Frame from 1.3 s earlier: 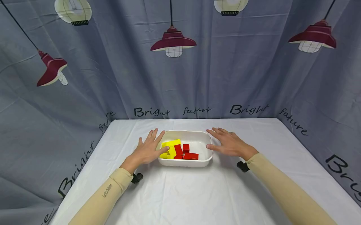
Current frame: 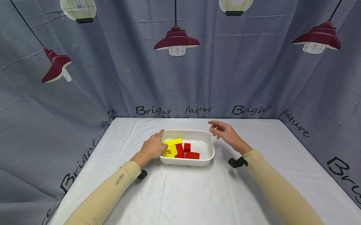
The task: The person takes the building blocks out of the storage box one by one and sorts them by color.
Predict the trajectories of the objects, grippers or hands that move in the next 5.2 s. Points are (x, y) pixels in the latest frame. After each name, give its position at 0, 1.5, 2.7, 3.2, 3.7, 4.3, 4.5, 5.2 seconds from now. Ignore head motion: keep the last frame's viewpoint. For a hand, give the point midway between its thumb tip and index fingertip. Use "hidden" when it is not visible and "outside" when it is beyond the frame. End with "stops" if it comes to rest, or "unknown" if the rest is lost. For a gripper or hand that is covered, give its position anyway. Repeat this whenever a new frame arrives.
red cube block: (187, 148) (187, 148) (186, 146) (185, 145) (185, 145) (185, 145) (185, 144) (191, 137)
right hand: (213, 127) (194, 133) (192, 146) (191, 145) (191, 145) (190, 144) (190, 143) (198, 136)

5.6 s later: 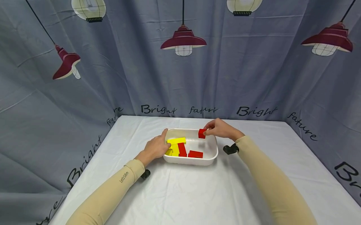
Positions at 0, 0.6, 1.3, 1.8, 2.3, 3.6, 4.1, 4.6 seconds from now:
red cube block: (202, 134) (211, 131) (223, 131) (225, 135) stops
right hand: (208, 133) (219, 130) (230, 130) (233, 134) stops

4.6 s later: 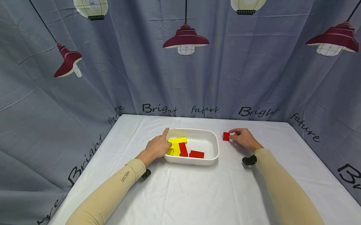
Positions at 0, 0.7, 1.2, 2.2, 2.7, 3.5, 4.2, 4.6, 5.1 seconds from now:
long red block: (197, 154) (197, 154) (197, 154) (197, 154) (197, 154) (196, 153) (193, 147) stops
right hand: (234, 135) (225, 131) (217, 131) (201, 140) (201, 147) (201, 150) (202, 146) (201, 146) (202, 151)

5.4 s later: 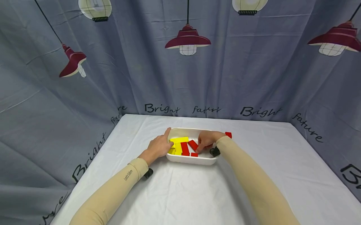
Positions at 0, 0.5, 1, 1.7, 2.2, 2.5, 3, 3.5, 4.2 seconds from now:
long red block: (193, 146) (194, 145) (193, 146) (193, 145) (193, 145) (193, 143) (191, 139) (191, 135) (203, 132)
right hand: (203, 151) (203, 150) (202, 150) (202, 150) (202, 148) (202, 145) (200, 141) (200, 136) (213, 132)

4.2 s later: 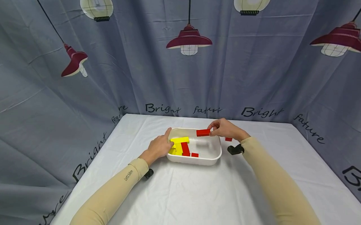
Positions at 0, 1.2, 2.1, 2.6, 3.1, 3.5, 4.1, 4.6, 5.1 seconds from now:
long red block: (204, 133) (227, 130) (239, 134) (240, 138) stops
right hand: (214, 133) (237, 130) (249, 135) (250, 138) (248, 139) (247, 139) (247, 137) (237, 134) (227, 135)

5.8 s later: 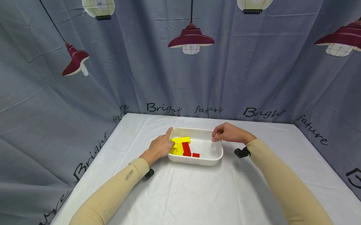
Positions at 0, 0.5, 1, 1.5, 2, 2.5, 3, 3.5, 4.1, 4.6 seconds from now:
red cube block: (196, 155) (196, 155) (196, 155) (196, 155) (194, 153) (194, 151) (192, 144) stops
right hand: (217, 140) (209, 144) (203, 145) (203, 151) (204, 153) (204, 149) (202, 146) (199, 143) stops

